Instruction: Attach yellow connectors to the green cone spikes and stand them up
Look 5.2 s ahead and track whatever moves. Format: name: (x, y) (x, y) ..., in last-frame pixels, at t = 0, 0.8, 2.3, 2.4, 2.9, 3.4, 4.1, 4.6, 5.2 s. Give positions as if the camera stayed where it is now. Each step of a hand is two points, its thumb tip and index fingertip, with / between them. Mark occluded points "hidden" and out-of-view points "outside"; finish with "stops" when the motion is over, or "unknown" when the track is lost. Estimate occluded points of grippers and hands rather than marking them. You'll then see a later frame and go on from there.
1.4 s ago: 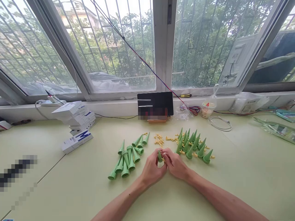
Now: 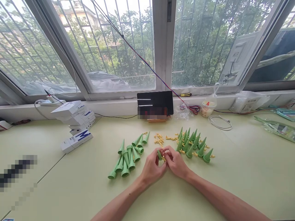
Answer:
left hand: (165, 162)/(165, 153) (161, 153)/(162, 147) (161, 154)/(164, 150) (160, 154)/(165, 151) (158, 149)/(159, 148) (161, 150)/(161, 149) (161, 154)/(161, 148) (159, 149)/(159, 151) (157, 146)/(159, 163)
right hand: (164, 154)/(163, 155) (164, 153)/(163, 152) (166, 150)/(167, 156) (166, 150)/(168, 157) (167, 151)/(169, 158) (166, 152)/(166, 157) (167, 151)/(170, 159) (168, 150)/(169, 157) (166, 154)/(166, 160)

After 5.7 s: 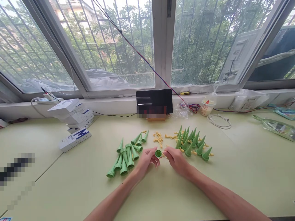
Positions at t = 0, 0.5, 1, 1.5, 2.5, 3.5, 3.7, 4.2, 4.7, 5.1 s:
left hand: (158, 147)/(160, 158) (159, 148)/(160, 157) (160, 151)/(161, 154) (161, 153)/(163, 151) (161, 154)/(164, 151) (159, 147)/(160, 149) (161, 150)/(161, 153) (162, 153)/(162, 149) (162, 154)/(161, 148) (160, 155)/(161, 146)

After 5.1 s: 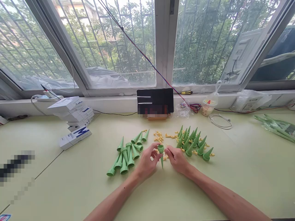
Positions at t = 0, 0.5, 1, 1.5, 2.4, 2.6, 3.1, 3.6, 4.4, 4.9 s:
green cone spike: (161, 154) (162, 153) (162, 153) (162, 151) (163, 151) (163, 151) (163, 153) (163, 153) (162, 149) (162, 147)
left hand: (161, 154)/(161, 145) (161, 155)/(161, 145) (162, 155)/(162, 148) (162, 155)/(163, 148) (162, 158)/(163, 147) (162, 158)/(164, 148) (160, 156)/(165, 151) (161, 155)/(161, 159) (162, 154)/(163, 152) (164, 155)/(162, 144)

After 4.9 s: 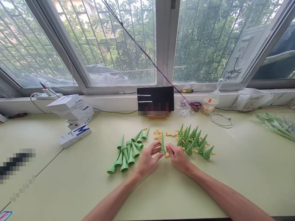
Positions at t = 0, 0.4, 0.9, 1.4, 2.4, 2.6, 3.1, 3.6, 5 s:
green cone spike: (163, 145) (162, 146) (162, 148) (162, 150) (164, 152) (163, 152) (163, 149) (162, 151) (164, 155)
left hand: (165, 154)/(162, 142) (165, 154)/(165, 146) (163, 153)/(164, 149) (162, 154)/(166, 149) (165, 155)/(165, 149) (164, 154)/(163, 151) (164, 153)/(160, 157) (164, 153)/(164, 150) (166, 150)/(165, 157)

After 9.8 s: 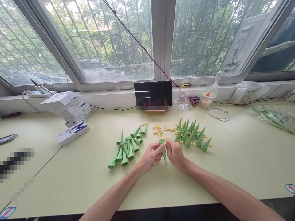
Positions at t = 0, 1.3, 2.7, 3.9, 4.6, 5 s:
green cone spike: (163, 150) (162, 149) (161, 147) (144, 134) (160, 150) (160, 152)
small yellow connector: (165, 144) (165, 143) (164, 142) (146, 129) (163, 147) (163, 148)
left hand: (164, 144)/(160, 152) (162, 142)/(162, 153) (162, 141)/(158, 151) (144, 129)/(145, 139) (163, 148)/(158, 158) (153, 139)/(152, 144)
right hand: (167, 141)/(167, 150) (167, 142)/(168, 151) (164, 142)/(168, 149) (160, 148)/(160, 150) (166, 141)/(165, 143) (165, 141)/(165, 143)

